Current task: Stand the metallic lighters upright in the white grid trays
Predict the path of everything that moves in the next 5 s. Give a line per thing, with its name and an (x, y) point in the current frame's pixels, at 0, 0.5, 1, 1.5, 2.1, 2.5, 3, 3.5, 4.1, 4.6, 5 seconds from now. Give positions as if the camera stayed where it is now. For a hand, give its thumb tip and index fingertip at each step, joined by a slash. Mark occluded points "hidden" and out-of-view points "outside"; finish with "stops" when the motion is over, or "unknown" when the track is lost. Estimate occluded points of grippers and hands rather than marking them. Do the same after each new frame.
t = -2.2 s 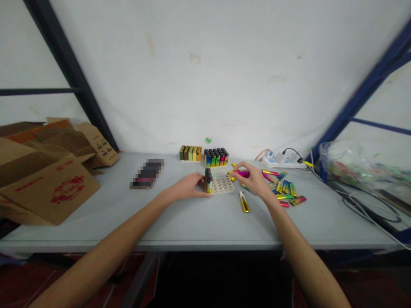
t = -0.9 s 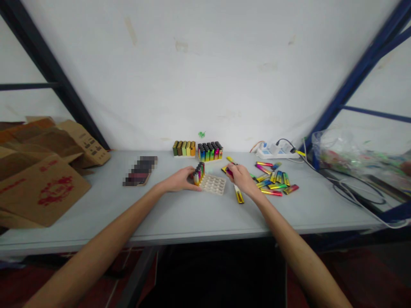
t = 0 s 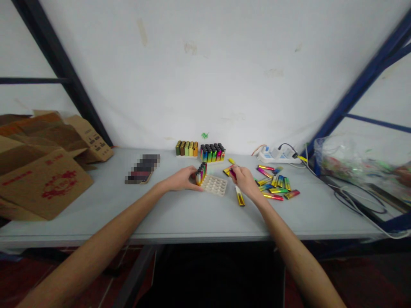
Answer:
magenta and gold metallic lighter: (233, 174) (234, 174) (234, 173) (229, 171) (211, 169) stops
silver and gold metallic lighter: (240, 197) (240, 197) (240, 197) (240, 197) (240, 197) (240, 197) (240, 197) (240, 195) (230, 166) (232, 174) (231, 175)
right hand: (231, 166)/(236, 180) (231, 163)/(237, 180) (232, 168)/(236, 180) (227, 165)/(222, 169) (206, 166)/(212, 166) (205, 171)/(212, 170) (206, 173)/(212, 172) (237, 192)/(239, 187) (229, 157)/(229, 169) (230, 161)/(234, 176) (231, 163)/(229, 178)

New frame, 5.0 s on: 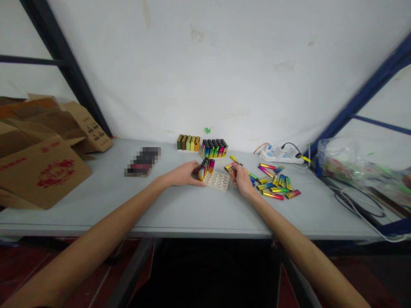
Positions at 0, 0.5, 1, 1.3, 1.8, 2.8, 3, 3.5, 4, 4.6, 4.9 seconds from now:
silver and gold metallic lighter: (234, 172) (224, 172) (211, 170) stops
gold metallic lighter: (235, 160) (235, 160) (235, 160) (235, 160) (235, 160) (239, 162) (245, 158) (230, 170) (225, 177) (230, 173) (230, 174)
right hand: (233, 160)/(230, 175) (221, 165)/(222, 168) (211, 165)/(214, 169) (209, 165)/(215, 171) (235, 162)/(235, 164) (241, 164)/(241, 160) (244, 162)/(242, 161) (227, 166)/(228, 167) (223, 168)/(224, 181) (226, 163)/(230, 176) (225, 165)/(230, 176)

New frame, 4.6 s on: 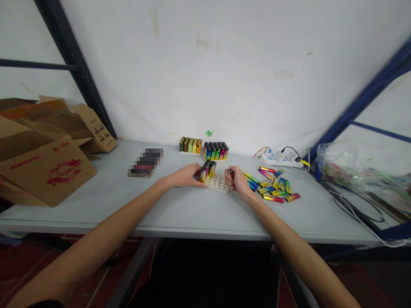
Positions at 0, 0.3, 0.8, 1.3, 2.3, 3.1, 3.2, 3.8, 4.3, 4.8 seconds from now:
gold metallic lighter: (231, 175) (231, 176) (223, 175) (215, 173) (211, 173) (211, 173) (211, 173) (211, 173) (211, 173) hidden
green and gold metallic lighter: (250, 178) (250, 178) (250, 178) (250, 178) (250, 176) (236, 170) (236, 172) (229, 174) (230, 167) (217, 173)
right hand: (228, 165)/(231, 178) (226, 167)/(230, 178) (223, 165)/(219, 169) (216, 168)/(218, 173) (249, 176)/(253, 178) (234, 162)/(238, 171) (233, 161)/(234, 168) (227, 164)/(231, 180) (231, 160)/(222, 168) (218, 169)/(223, 178)

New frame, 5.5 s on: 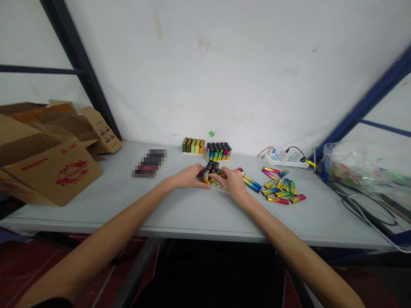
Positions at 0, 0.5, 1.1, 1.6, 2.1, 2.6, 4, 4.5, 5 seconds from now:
red and gold metallic lighter: (240, 170) (240, 170) (236, 172) (242, 161) (239, 171) (242, 164) (224, 177) (215, 178) (213, 179)
right hand: (209, 174)/(220, 179) (208, 180)/(218, 181) (236, 173)/(235, 173) (241, 161)/(242, 162) (236, 160)/(235, 164) (240, 154)/(234, 163) (221, 170)/(225, 174) (211, 178)/(220, 180) (215, 175)/(222, 180)

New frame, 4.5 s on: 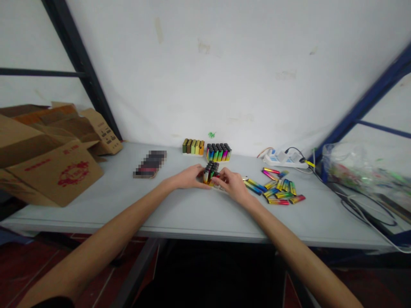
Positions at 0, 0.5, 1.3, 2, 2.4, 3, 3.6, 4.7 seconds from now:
pale gold metallic lighter: (245, 179) (244, 172) (242, 165) (236, 169) (238, 168) (233, 169) (223, 174) (221, 172)
blue and gold metallic lighter: (257, 185) (257, 185) (257, 185) (257, 185) (257, 185) (257, 185) (257, 185) (253, 162)
right hand: (211, 178)/(220, 180) (215, 176)/(222, 180) (238, 168)/(239, 167) (233, 163)/(232, 171) (233, 162)/(239, 176) (230, 164)/(232, 171) (221, 171)/(226, 177) (249, 159)/(245, 161)

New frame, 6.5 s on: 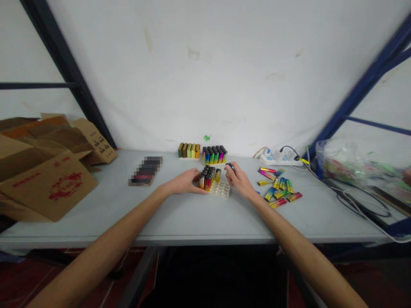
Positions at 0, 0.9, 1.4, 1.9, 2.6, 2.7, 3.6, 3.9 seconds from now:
pink and gold metallic lighter: (268, 169) (268, 169) (260, 170) (254, 171) (254, 172) (254, 172) (241, 170) (240, 170)
magenta and gold metallic lighter: (266, 175) (266, 175) (258, 174) (252, 174) (255, 176) (255, 176) (255, 176) (238, 174)

